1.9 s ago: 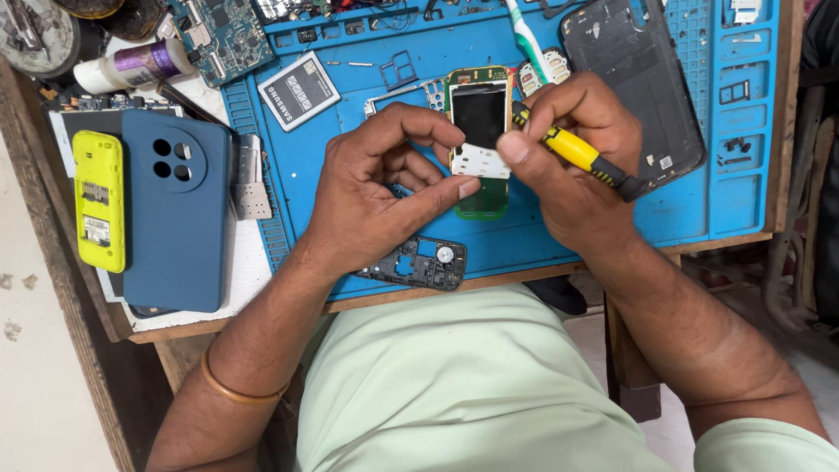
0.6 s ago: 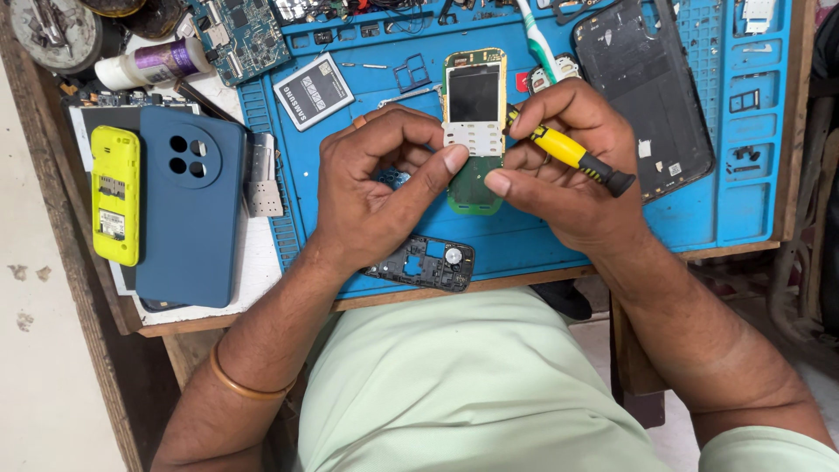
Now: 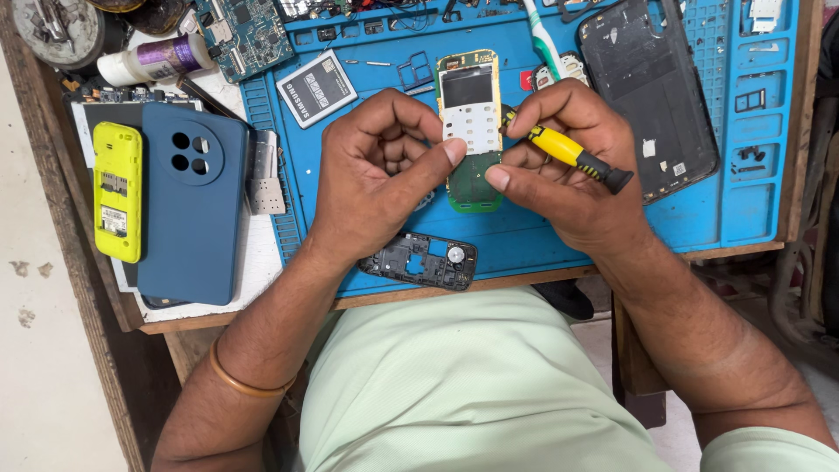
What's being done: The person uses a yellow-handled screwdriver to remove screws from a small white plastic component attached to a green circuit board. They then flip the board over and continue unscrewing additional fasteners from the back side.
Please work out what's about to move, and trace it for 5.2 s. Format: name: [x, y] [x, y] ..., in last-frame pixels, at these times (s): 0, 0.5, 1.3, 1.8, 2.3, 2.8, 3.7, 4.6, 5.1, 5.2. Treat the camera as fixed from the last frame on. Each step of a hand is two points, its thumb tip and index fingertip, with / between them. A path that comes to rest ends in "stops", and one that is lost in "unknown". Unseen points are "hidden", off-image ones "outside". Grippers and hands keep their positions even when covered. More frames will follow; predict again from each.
green phone circuit board with screen and white keypad sheet: [471, 131] [466, 133] [469, 138] [469, 140] [478, 149] [478, 150] [478, 146] [453, 132] [440, 125] [439, 126]
yellow and black screwdriver: [554, 144] [555, 142] [553, 141] [557, 146] [570, 149] [570, 149] [566, 147] [595, 131] [575, 171] [571, 169]
left hand: [454, 146]/[440, 139] [449, 143]/[435, 135] [452, 138]/[438, 130] [454, 140]/[442, 127] [462, 150]/[449, 134] [462, 150]/[452, 133] [463, 153]/[452, 127] [432, 124]/[420, 83] [425, 116]/[410, 78] [423, 117]/[409, 79]
right hand: [501, 171]/[520, 129] [504, 167]/[518, 131] [504, 153]/[521, 138] [508, 151]/[525, 139] [505, 149]/[537, 144] [506, 152]/[538, 146] [508, 152]/[533, 144] [600, 127]/[578, 124] [557, 161]/[545, 150] [551, 158]/[540, 157]

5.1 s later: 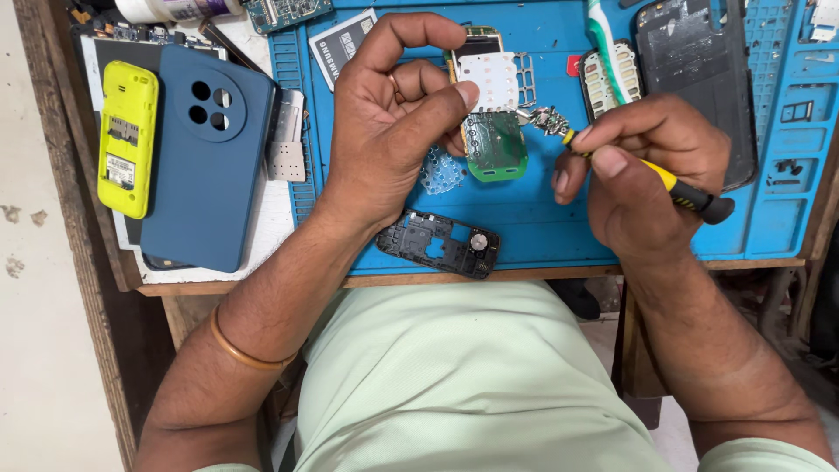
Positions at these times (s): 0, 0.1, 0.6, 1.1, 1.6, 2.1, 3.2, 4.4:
green phone circuit board with screen and white keypad sheet: [486, 104] [485, 104] [483, 105] [485, 103] [502, 103] [516, 111] [529, 125] [535, 122]
yellow and black screwdriver: [627, 164] [620, 161] [616, 161] [617, 161] [640, 112] [612, 123] [617, 125] [623, 119]
left hand: [471, 92]/[460, 49] [469, 93]/[458, 50] [465, 92]/[456, 41] [462, 92]/[456, 41] [483, 98]/[473, 46] [495, 113]/[485, 42] [513, 140]/[512, 85] [518, 136]/[515, 37]
right hand: [609, 151]/[595, 139] [601, 148]/[587, 146] [596, 150]/[580, 151] [600, 155]/[582, 149] [622, 116]/[614, 106] [576, 123]/[574, 113] [578, 128]/[573, 116] [585, 120]/[573, 111]

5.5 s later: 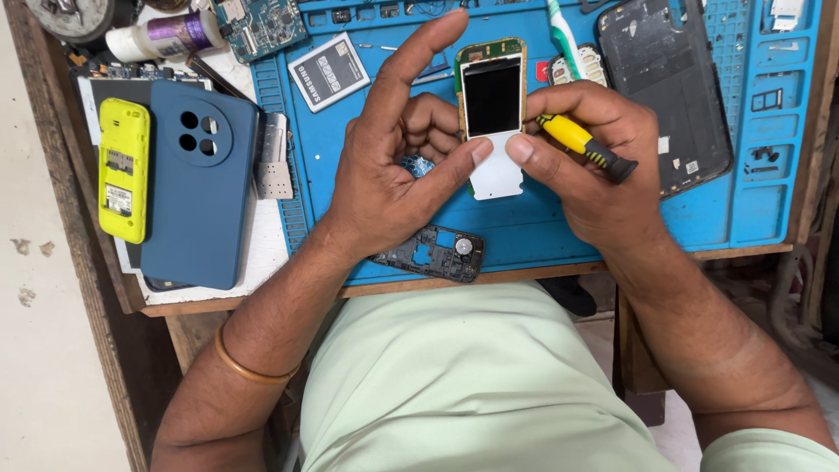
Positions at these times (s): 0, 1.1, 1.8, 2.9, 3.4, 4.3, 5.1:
green phone circuit board with screen and white keypad sheet: [493, 123] [500, 101] [505, 94] [504, 88] [505, 94] [496, 66] [511, 94]
yellow and black screwdriver: [564, 131] [563, 121] [560, 118] [547, 128] [547, 129] [569, 112] [571, 127]
left hand: [480, 146]/[439, 25] [482, 146]/[436, 27] [490, 168]/[449, 16] [459, 162]/[450, 27] [481, 163]/[458, 49] [463, 133]/[447, 40] [483, 151]/[495, 118]
right hand: [519, 145]/[523, 125] [519, 146]/[525, 106] [506, 160]/[519, 97] [500, 169]/[510, 106] [499, 161]/[513, 115] [533, 127]/[536, 97] [513, 147]/[547, 121]

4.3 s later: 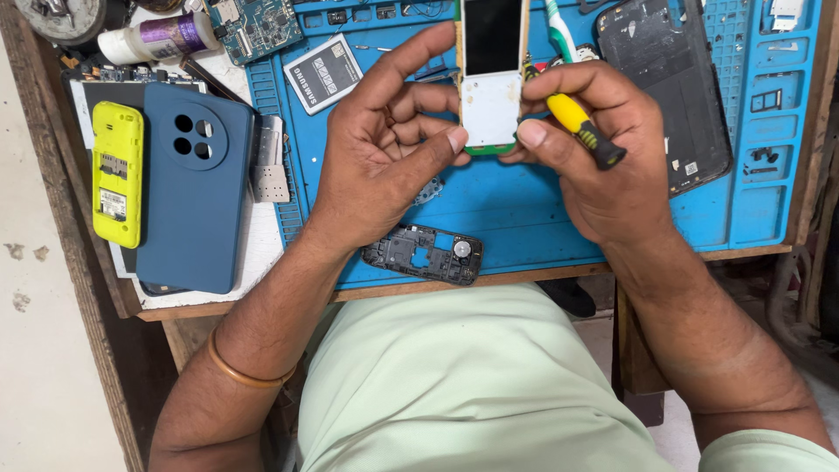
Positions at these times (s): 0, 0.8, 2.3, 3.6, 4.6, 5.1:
green phone circuit board with screen and white keypad sheet: [492, 66] [507, 94] [495, 118] [514, 132] [491, 120] [508, 116]
yellow and black screwdriver: [565, 111] [567, 127] [569, 140] [569, 145] [559, 164] [573, 135]
left hand: [459, 133]/[442, 40] [479, 151]/[491, 119] [474, 144]/[466, 158] [490, 184]/[485, 164] [472, 141]/[475, 133] [483, 161]/[485, 137]
right hand: [529, 127]/[532, 97] [509, 147]/[543, 121] [509, 156]/[553, 135] [503, 158]/[549, 138] [498, 163]/[539, 155] [515, 145]/[557, 133]

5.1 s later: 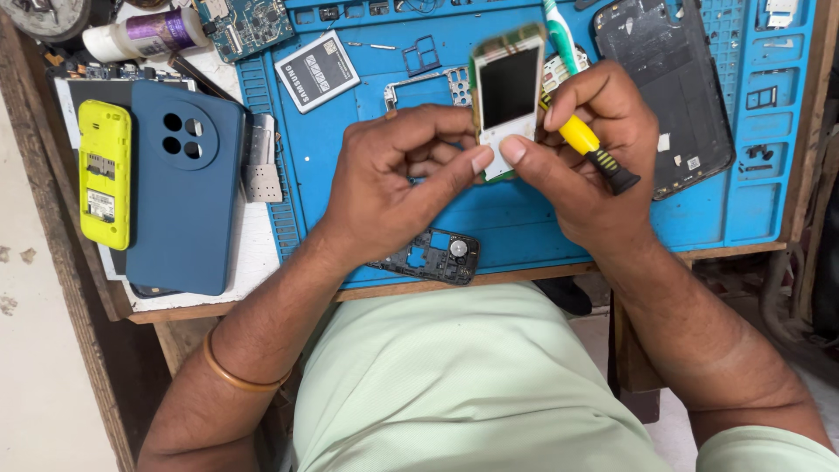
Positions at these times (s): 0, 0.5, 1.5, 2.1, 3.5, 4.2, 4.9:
green phone circuit board with screen and white keypad sheet: [509, 111] [517, 131] [512, 119] [516, 121] [501, 119] [497, 135] [513, 107]
yellow and black screwdriver: [574, 131] [577, 142] [574, 137] [572, 139] [568, 159] [559, 183] [586, 133]
left hand: [482, 157]/[485, 133] [484, 168]/[485, 149] [483, 160]/[486, 132] [486, 162]/[494, 140] [474, 150]/[473, 142] [471, 155]/[452, 156] [489, 169]/[494, 126]
right hand: [515, 141]/[558, 129] [507, 148]/[559, 135] [510, 145]/[554, 130] [506, 145]/[551, 130] [501, 158]/[551, 149] [495, 170]/[543, 165] [524, 144]/[568, 126]

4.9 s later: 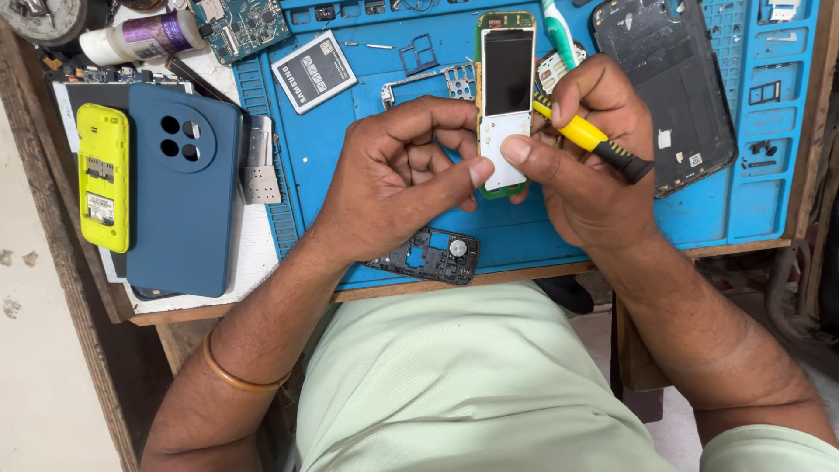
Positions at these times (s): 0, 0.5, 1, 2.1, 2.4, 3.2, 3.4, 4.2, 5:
green phone circuit board with screen and white keypad sheet: [505, 106] [511, 107] [493, 72] [491, 67] [489, 75] [460, 70] [463, 69] [464, 67] [455, 65]
yellow and black screwdriver: [578, 131] [582, 145] [588, 129] [577, 129] [565, 137] [524, 184] [531, 178] [528, 179] [494, 192]
left hand: [481, 168]/[486, 125] [485, 172]/[492, 112] [468, 153]/[471, 83] [462, 147]/[466, 66] [454, 135]/[472, 104] [442, 126]/[443, 111] [439, 125]/[452, 107] [441, 126]/[451, 108] [437, 129]/[435, 108]
right hand: [516, 142]/[560, 124] [514, 145]/[569, 125] [523, 135]/[570, 119] [516, 131]/[559, 121] [511, 136]/[550, 127] [504, 182]/[500, 172] [514, 174]/[502, 168] [510, 172]/[499, 167] [481, 186]/[462, 180]

